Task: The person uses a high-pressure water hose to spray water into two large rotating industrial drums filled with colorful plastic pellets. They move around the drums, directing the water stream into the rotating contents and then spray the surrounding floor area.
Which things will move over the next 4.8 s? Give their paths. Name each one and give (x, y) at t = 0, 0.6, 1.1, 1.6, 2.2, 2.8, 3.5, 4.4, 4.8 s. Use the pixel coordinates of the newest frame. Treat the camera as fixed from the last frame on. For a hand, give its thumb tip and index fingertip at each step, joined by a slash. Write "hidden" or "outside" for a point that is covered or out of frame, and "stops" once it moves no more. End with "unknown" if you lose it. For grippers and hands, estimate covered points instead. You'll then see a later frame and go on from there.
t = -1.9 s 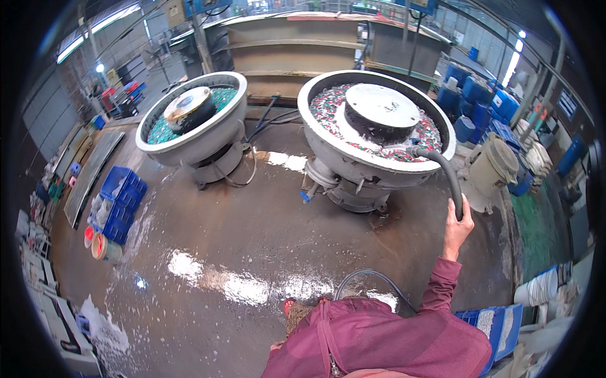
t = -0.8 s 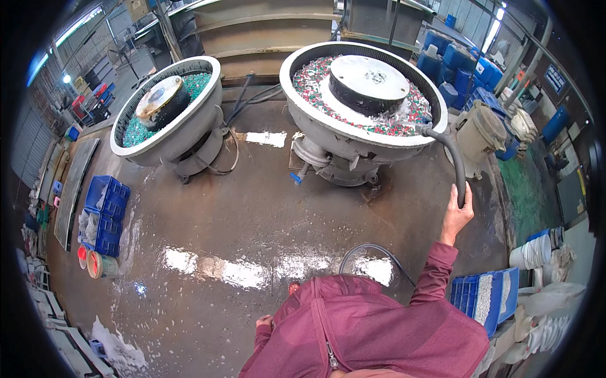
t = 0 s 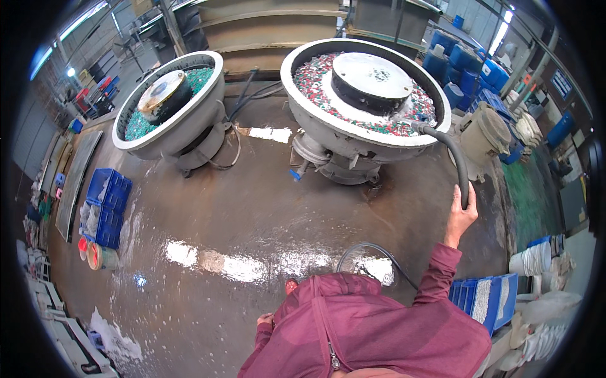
dark grey water hose with blue valve nozzle: (458, 156) (446, 146) (460, 150) (454, 150) (450, 145) (457, 153) (438, 142) (418, 130) (420, 130)
left hand: (273, 315)/(271, 313) (272, 319)/(270, 316) (273, 311)/(271, 308) (274, 317)/(272, 315) (277, 315)/(276, 313) (275, 314)/(272, 311) (278, 321)/(276, 319) (278, 325)/(277, 324) (274, 319)/(272, 316)
right hand: (458, 187)/(469, 181) (451, 181)/(460, 173) (461, 184)/(471, 178) (457, 183)/(467, 177) (452, 175)/(461, 168) (457, 182)/(466, 177) (442, 173)/(450, 166) (419, 162)/(427, 153) (422, 163)/(431, 154)

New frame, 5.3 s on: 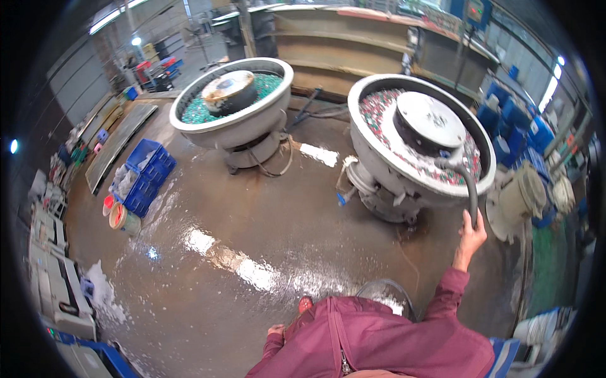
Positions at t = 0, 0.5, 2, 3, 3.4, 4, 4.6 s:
dark grey water hose with blue valve nozzle: (471, 184) (475, 195) (434, 236) (402, 230) (399, 237) (435, 253) (415, 249)
left hand: (284, 327)/(283, 325) (282, 327)/(280, 326) (400, 166)/(395, 170) (414, 157)/(411, 164) (412, 164)/(410, 170) (451, 190)/(447, 195) (422, 180)/(418, 184)
right hand: (466, 212)/(474, 206) (468, 218)/(477, 214) (424, 275)/(442, 266) (404, 280)/(420, 268) (400, 287)/(414, 272) (422, 303)/(435, 291) (409, 301)/(419, 288)

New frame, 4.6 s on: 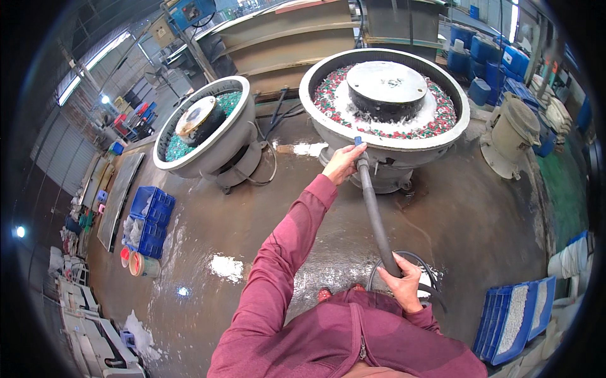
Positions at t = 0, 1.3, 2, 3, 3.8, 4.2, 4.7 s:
dark grey water hose with blue valve nozzle: (374, 215) (356, 216) (375, 216) (303, 313) (179, 362) outside (169, 357)
left hand: (364, 146)/(366, 150) (368, 145)/(359, 146) (379, 147)/(368, 141) (275, 279)/(270, 280) (184, 373)/(185, 372) outside outside
right hand: (380, 270)/(388, 255) (370, 265)/(374, 256) (392, 270)/(395, 262) (343, 327)/(335, 320) (172, 359)/(169, 356) (132, 360)/(130, 361) (153, 324)/(156, 331)

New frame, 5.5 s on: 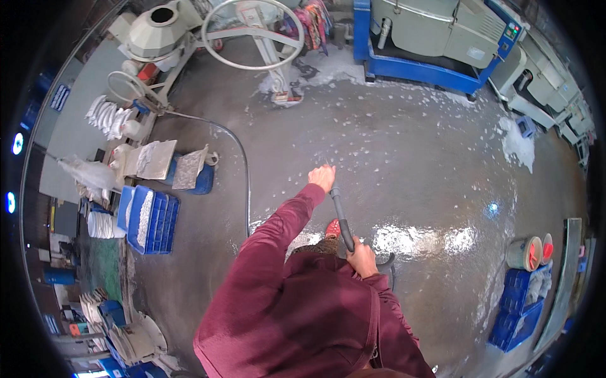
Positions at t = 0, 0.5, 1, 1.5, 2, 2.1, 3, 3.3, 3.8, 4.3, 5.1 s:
dark grey water hose with blue valve nozzle: (342, 219) (369, 171) (270, 302) (299, 309) (371, 117) (380, 113) (346, 79) (341, 66) (313, 85) (221, 229) (219, 255)
left hand: (334, 169)/(326, 173) (343, 95)/(360, 109) (293, 169)/(206, 98) (447, 190)/(394, 160) (317, 235)/(305, 244) (319, 240)/(304, 249) (267, 164)/(257, 152) (269, 179)/(264, 176) (283, 163)/(281, 163) (289, 207)/(291, 210) (273, 213)/(274, 218)
right hand: (348, 251)/(353, 241) (371, 186)/(373, 184) (326, 132)/(326, 133) (295, 142)/(293, 143) (379, 125)/(379, 127) (384, 129)/(386, 130) (349, 95)/(351, 94) (343, 80)/(344, 81) (317, 90)/(321, 88) (227, 119)/(230, 115) (200, 127)/(203, 125)

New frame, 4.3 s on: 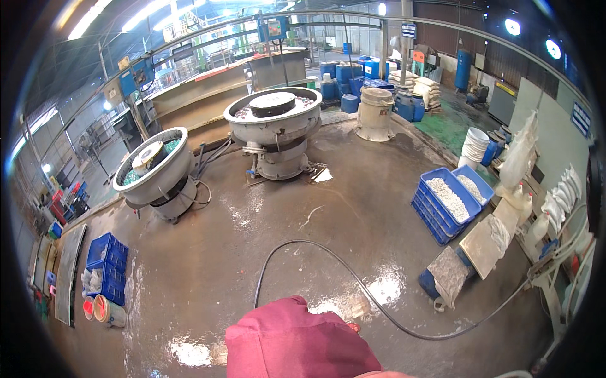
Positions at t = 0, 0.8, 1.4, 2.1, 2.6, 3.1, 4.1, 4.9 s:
dark grey water hose with blue valve nozzle: (327, 249) (325, 232) (439, 373) (472, 366) (452, 353) (461, 366) outside outside
left hand: (305, 309)/(304, 308) (321, 298)/(319, 295) (328, 284)/(330, 286) (378, 310)/(379, 313) (393, 292)/(394, 298) (422, 279)/(424, 283) (413, 333)/(413, 337) outside
right hand: (410, 342)/(407, 348) (443, 312)/(442, 316) (428, 369)/(429, 370) (458, 364)/(459, 366) (439, 358)/(438, 359) (447, 362)/(449, 370) outside outside

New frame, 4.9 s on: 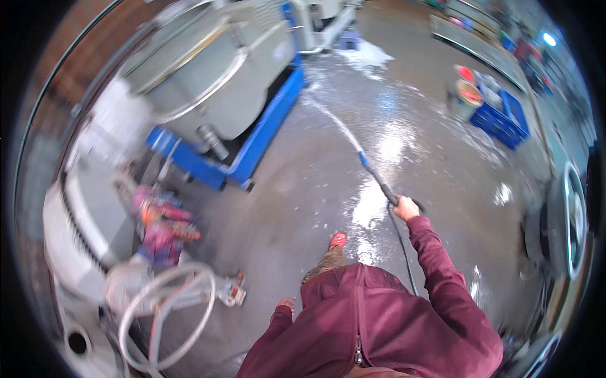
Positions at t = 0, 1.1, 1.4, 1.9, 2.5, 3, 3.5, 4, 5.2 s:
dark grey water hose with blue valve nozzle: (381, 183) (481, 124) (456, 101) (457, 73) (445, 37) (429, 44) (412, 37) (402, 33) (406, 46)
left hand: (290, 303)/(293, 299) (354, 186)/(355, 190) (364, 159)/(367, 158) (398, 90)/(400, 90) (404, 115)/(405, 117) (405, 101)/(405, 104) (384, 75)/(385, 75) (403, 102)/(403, 105) (429, 100)/(422, 102)
right hand: (396, 207)/(394, 200) (485, 134)/(485, 134) (467, 113)/(465, 109) (467, 84)/(466, 83) (453, 45)/(452, 46) (436, 52)/(436, 52) (420, 41)/(420, 42) (411, 37)/(410, 37) (417, 46)/(416, 47)

